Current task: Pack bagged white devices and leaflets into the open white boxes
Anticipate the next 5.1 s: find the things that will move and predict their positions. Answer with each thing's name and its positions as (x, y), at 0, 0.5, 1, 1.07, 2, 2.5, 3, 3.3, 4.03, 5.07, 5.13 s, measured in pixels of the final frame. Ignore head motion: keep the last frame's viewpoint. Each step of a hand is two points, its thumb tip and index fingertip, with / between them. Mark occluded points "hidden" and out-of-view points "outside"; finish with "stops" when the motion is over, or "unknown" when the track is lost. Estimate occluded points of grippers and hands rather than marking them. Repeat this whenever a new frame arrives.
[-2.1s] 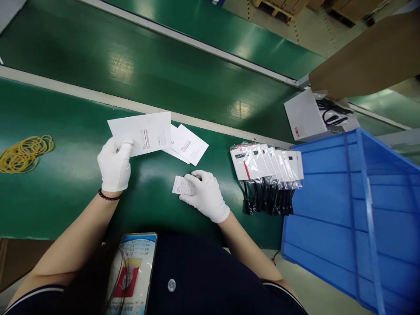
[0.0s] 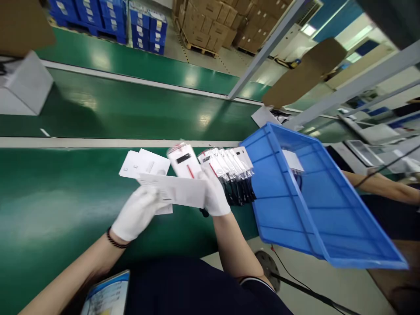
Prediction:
white printed leaflet: (173, 190) (172, 192) (185, 230) (189, 226) (50, 60) stops
white printed leaflet: (154, 163) (154, 163) (154, 163) (154, 163) (154, 163) (154, 163) (154, 163) (154, 163) (154, 163) (147, 178) (140, 188)
bagged white device with black cables: (185, 164) (151, 163) (179, 182) (181, 176) (196, 165) (126, 113) (90, 99) (103, 103) (126, 104) hidden hidden
open white box with brown lid: (25, 86) (25, 86) (25, 86) (25, 86) (56, 85) (48, 102) stops
left hand: (158, 189)/(162, 187) (153, 186)/(163, 171) (180, 209)/(179, 213) (174, 201)/(173, 204) (98, 105)/(94, 106) (122, 144)/(119, 133) (107, 178)/(107, 172) (111, 181)/(113, 175) (109, 179)/(114, 174) (117, 185)/(116, 172) (124, 189)/(127, 180)
right hand: (199, 170)/(190, 167) (192, 181)/(178, 187) (173, 192)/(164, 183) (181, 180)/(172, 178) (199, 166)/(191, 171) (127, 114)/(128, 99) (78, 85)/(83, 88) (90, 87)/(93, 89) (124, 114)/(125, 109) (150, 167)/(153, 167) (145, 172)/(147, 173)

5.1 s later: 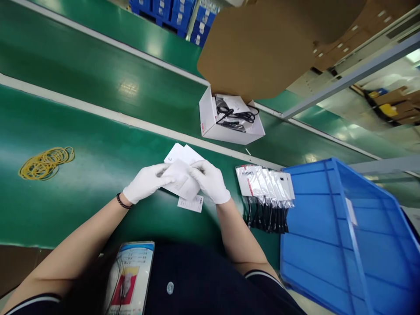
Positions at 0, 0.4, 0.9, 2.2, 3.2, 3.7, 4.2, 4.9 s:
white printed leaflet: (183, 179) (156, 154) (164, 161) (175, 170) (211, 180) (226, 260) (218, 225) (177, 168)
bagged white device with black cables: (245, 181) (245, 181) (245, 181) hidden (183, 156) (184, 214) (200, 183) (234, 164)
small white card: (190, 203) (188, 200) (200, 197) (161, 169) hidden hidden hidden hidden
left hand: (172, 176)/(172, 167) (142, 154)/(139, 162) (151, 162)/(148, 166) (168, 171)/(168, 168) (198, 176)/(204, 172) (196, 227)/(208, 205) (205, 209)/(207, 205) (168, 165)/(167, 165)
right hand: (192, 167)/(192, 168) (185, 214)/(190, 193) (198, 196)/(202, 189) unknown

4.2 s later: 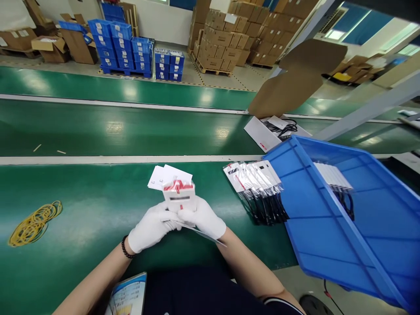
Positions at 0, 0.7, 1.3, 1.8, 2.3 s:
white printed leaflet: (200, 233) (160, 190) (157, 190) stops
bagged white device with black cables: (180, 198) (210, 169) (210, 170) (208, 172) (205, 173)
left hand: (183, 221)/(186, 216) (149, 190)/(151, 189) (149, 190)/(149, 191) stops
right hand: (176, 213)/(171, 197) (211, 173)/(202, 175) (203, 178)/(198, 175) (194, 180)/(192, 179) (191, 183)/(191, 183)

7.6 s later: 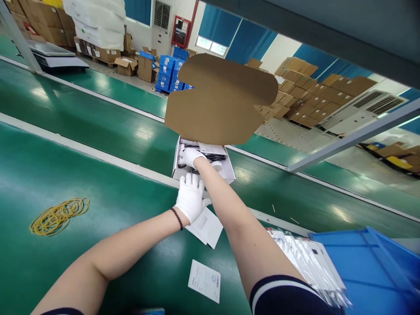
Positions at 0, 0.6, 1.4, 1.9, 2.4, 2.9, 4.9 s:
white printed leaflet: (209, 227) (209, 227) (206, 242) (164, 206) (174, 216) (208, 247) (229, 262)
bagged white device with black cables: hidden (276, 260) (276, 260) (276, 260) (276, 260) (276, 260) (198, 219)
small white card: (204, 281) (204, 281) (204, 281) (200, 276) (222, 273) (208, 256) hidden
open white box with brown lid: (203, 164) (249, 206) stops
left hand: (209, 198)/(202, 180) (148, 217)/(146, 208) (190, 238)/(187, 214) (155, 209)/(153, 205) (164, 218)/(163, 212) (200, 263)/(204, 249) (218, 255)/(226, 249)

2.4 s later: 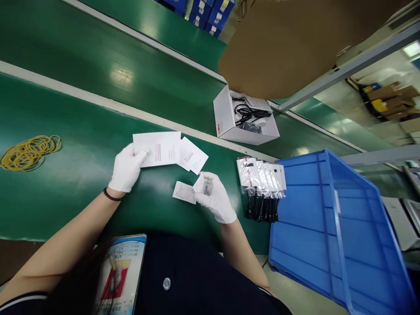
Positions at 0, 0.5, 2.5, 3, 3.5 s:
white printed leaflet: (157, 149) (190, 168) (205, 173) (199, 184) (193, 193)
bagged white device with black cables: (244, 172) (244, 172) (180, 147) (184, 196) hidden
small white card: (200, 185) (188, 173) hidden hidden hidden
left hand: (146, 149)/(146, 146) (181, 179)/(186, 171) (195, 167)/(204, 164) unknown
right hand: (193, 192)/(199, 175) (188, 176)/(182, 175) (209, 168)/(205, 164) (212, 174)/(200, 172) unknown

